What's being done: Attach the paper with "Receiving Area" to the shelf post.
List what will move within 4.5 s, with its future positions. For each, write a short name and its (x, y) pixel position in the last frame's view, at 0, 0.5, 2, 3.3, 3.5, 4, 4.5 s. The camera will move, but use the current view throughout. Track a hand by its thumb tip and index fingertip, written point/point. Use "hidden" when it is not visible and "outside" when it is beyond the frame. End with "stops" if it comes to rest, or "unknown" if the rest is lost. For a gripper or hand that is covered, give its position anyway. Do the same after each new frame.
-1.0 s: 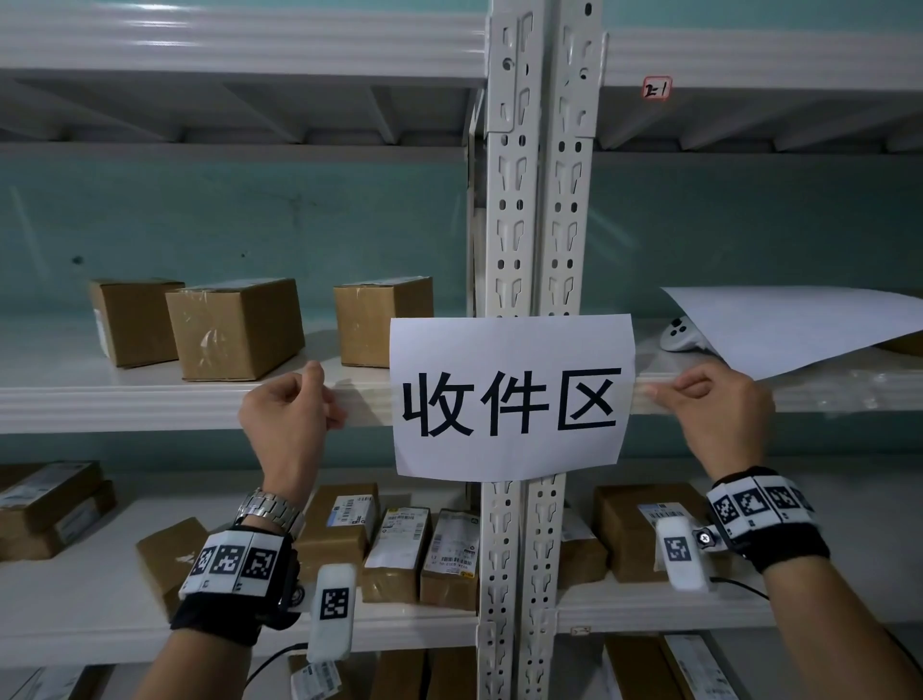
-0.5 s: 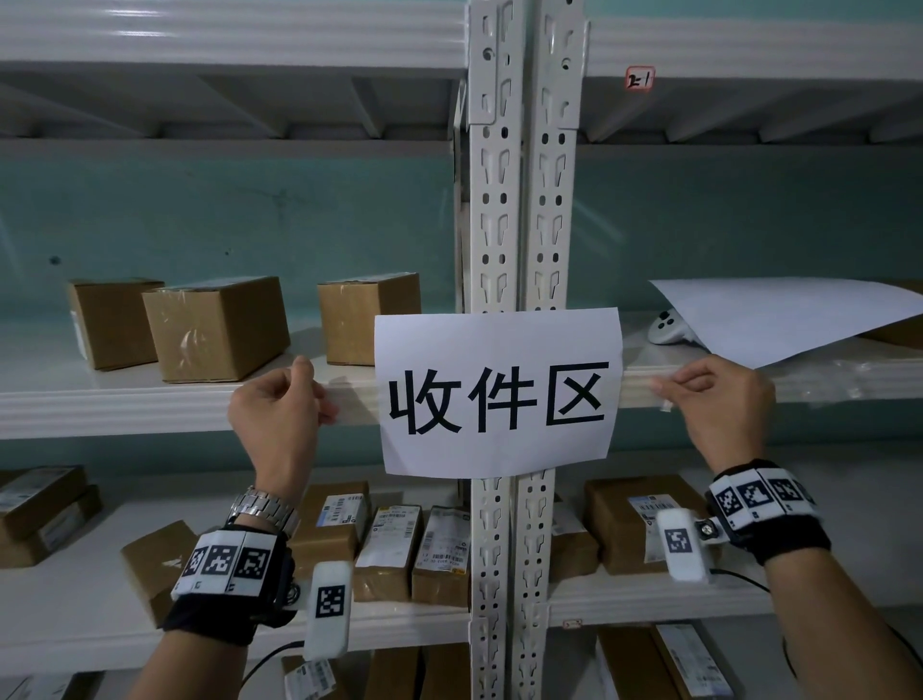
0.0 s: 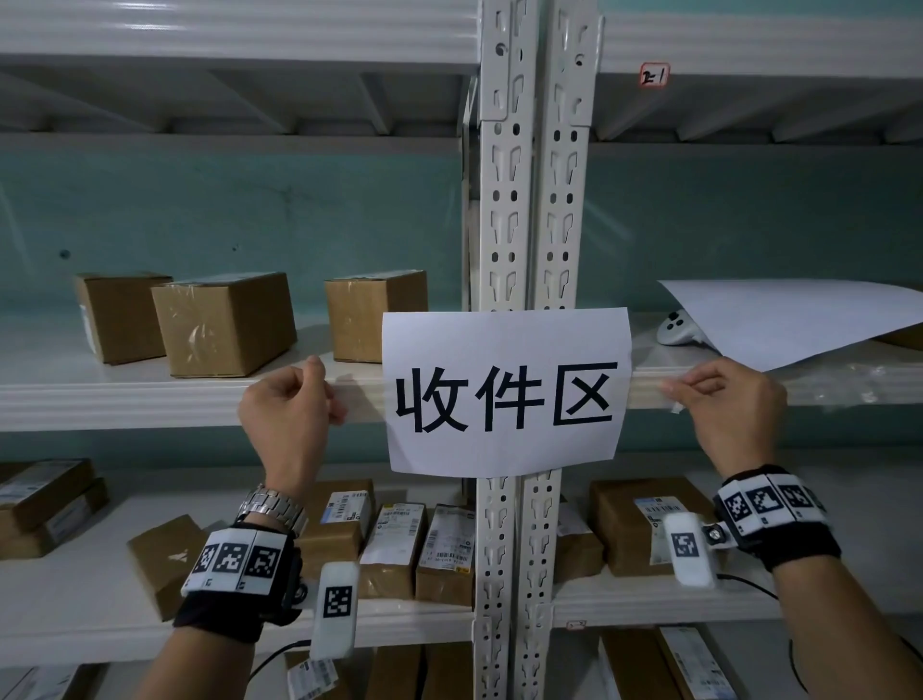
left hand: (313, 356)/(335, 391) (377, 395)/(339, 406) (335, 338)/(345, 364) (335, 353)/(343, 374) (338, 352)/(346, 370) (329, 345)/(340, 364) (328, 349)/(341, 367)
right hand: (663, 382)/(679, 382) (664, 384)/(681, 382) (671, 386)/(685, 385) (690, 403)/(712, 383) (660, 384)/(705, 379) (667, 375)/(693, 379) (699, 372)/(700, 405)

